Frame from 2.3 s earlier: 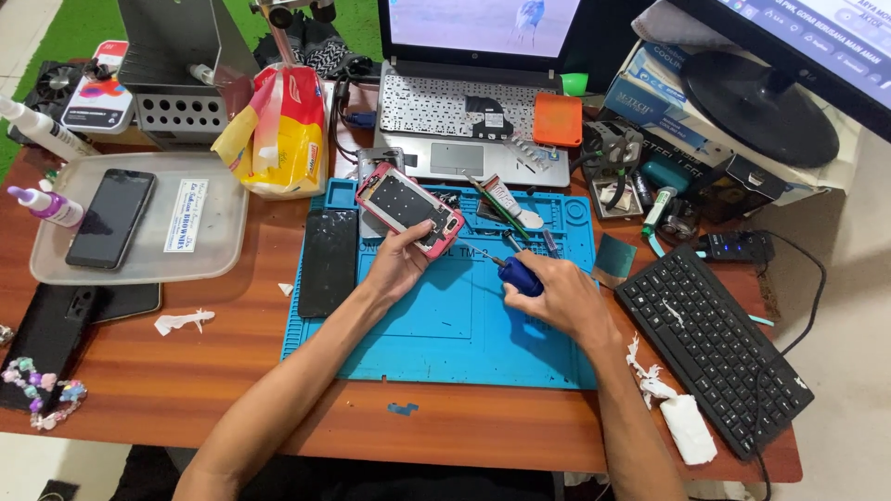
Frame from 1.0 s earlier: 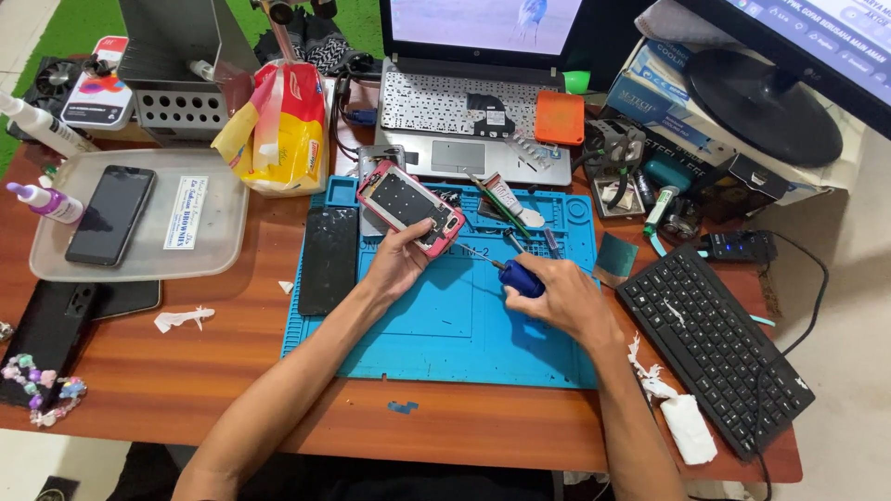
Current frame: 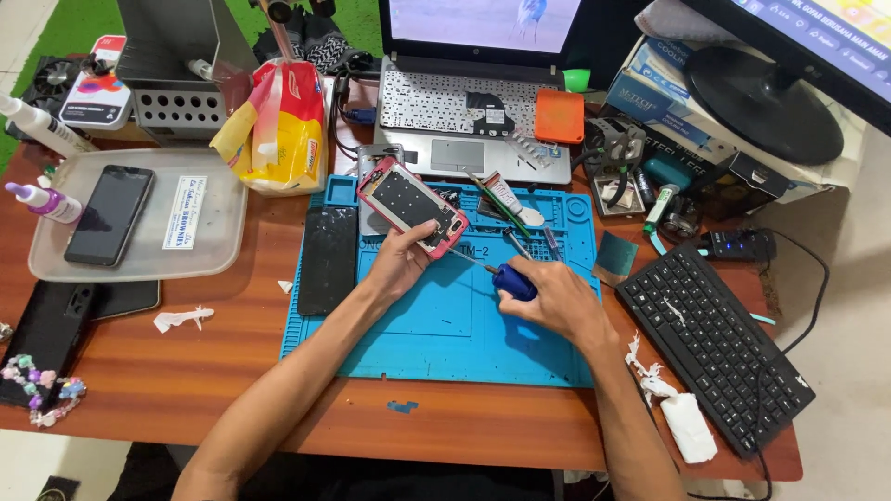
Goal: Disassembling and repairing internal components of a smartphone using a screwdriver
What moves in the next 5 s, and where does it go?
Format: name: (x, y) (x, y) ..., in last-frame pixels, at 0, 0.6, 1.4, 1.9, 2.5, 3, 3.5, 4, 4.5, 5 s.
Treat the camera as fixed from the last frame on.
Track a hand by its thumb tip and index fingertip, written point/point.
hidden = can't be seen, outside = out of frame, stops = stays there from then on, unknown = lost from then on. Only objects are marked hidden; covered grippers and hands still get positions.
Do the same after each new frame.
blue electric rotary screwdriver tool: (515, 283) (515, 283) (514, 285) (512, 287) (511, 287) (512, 287) (514, 282) (512, 284) (511, 285) (529, 260)
right hand: (499, 293)/(505, 278) (498, 293)/(503, 277) (496, 296)/(503, 277) (494, 296)/(500, 281) (494, 298)/(501, 281) (493, 298)/(499, 283) (498, 293)/(505, 280) (496, 293)/(503, 282) (495, 294)/(502, 283) (510, 265)/(529, 249)

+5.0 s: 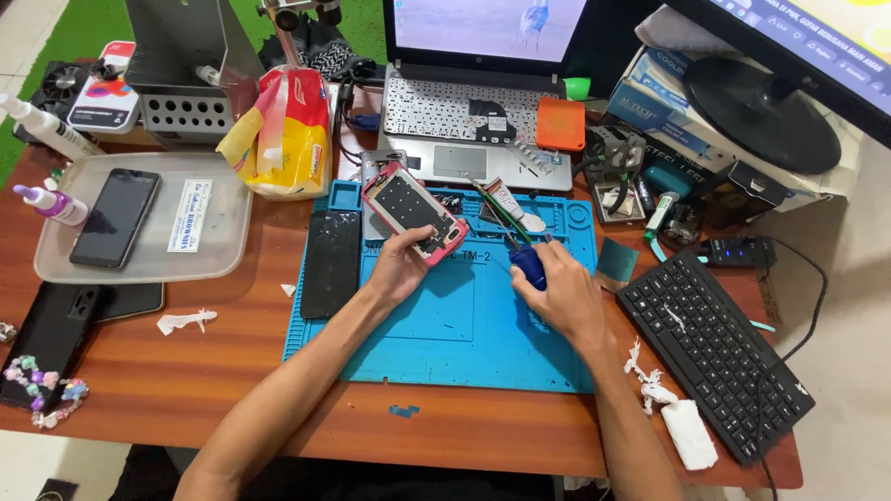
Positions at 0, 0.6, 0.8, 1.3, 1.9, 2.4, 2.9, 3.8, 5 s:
blue electric rotary screwdriver tool: (529, 266) (513, 279) (512, 280) (508, 288) (508, 288) (508, 288) (508, 288) (498, 282) (521, 278)
right hand: (510, 270)/(529, 255) (497, 285)/(506, 258) (496, 276)/(504, 256) (496, 214)/(492, 195) (452, 190)/(470, 155) (454, 191)/(470, 160) (453, 190)/(469, 151) (488, 266)/(495, 251) (503, 282)/(521, 256)

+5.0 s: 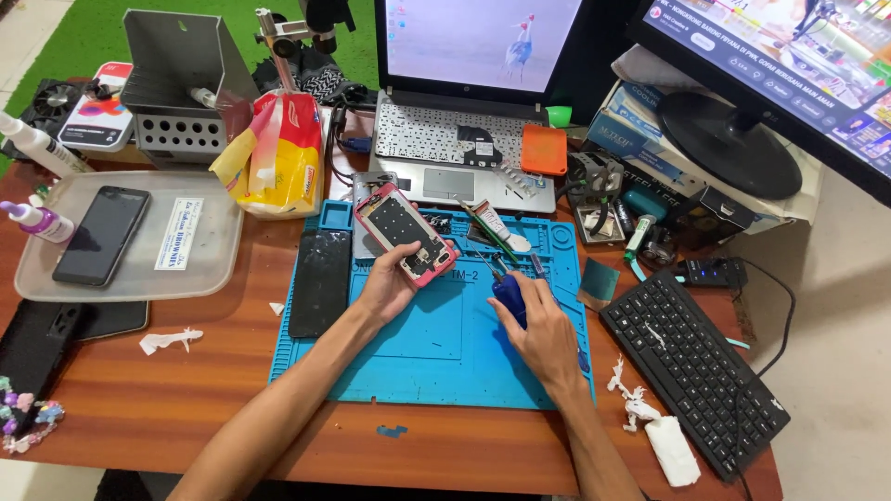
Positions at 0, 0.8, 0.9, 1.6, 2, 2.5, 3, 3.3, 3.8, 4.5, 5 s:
blue electric rotary screwdriver tool: (510, 298) (505, 306) (506, 305) (506, 308) (507, 309) (509, 312) (510, 312) (508, 312) (507, 313) (502, 317) (500, 319)
right hand: (492, 302)/(509, 276) (488, 309)/(502, 284) (490, 308)/(503, 282) (490, 312)/(501, 289) (490, 314)/(503, 295) (490, 316)/(502, 299) (493, 316)/(504, 301) (491, 316)/(501, 303) (490, 319)/(500, 302) (484, 323)/(495, 303) (483, 327)/(492, 304)

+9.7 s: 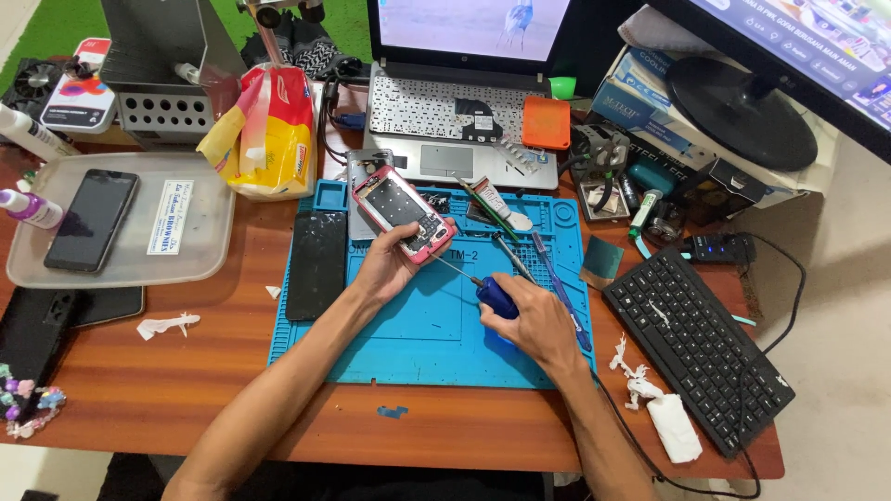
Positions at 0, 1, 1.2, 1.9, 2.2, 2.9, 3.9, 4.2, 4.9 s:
pink smartphone frame: (404, 216) (401, 214) (400, 213) (396, 210) (397, 210) (397, 210) (452, 259) (451, 263) (449, 266)
blue electric rotary screwdriver tool: (497, 298) (500, 292) (499, 293) (504, 292) (502, 295) (509, 286) (519, 280) (517, 282) (502, 295)
left hand: (422, 222)/(427, 206) (420, 218)/(429, 201) (418, 216)/(427, 201) (405, 212)/(421, 199) (405, 213)/(420, 199) (408, 213)/(420, 200) (458, 251)/(454, 223) (459, 260)/(442, 229) (455, 265)/(452, 212)
right hand: (479, 304)/(490, 281) (482, 301)/(494, 274) (481, 301)/(493, 273) (486, 294)/(499, 273) (483, 301)/(494, 277) (490, 293)/(507, 267) (504, 281)/(518, 260) (499, 285)/(513, 260) (481, 301)/(493, 274)

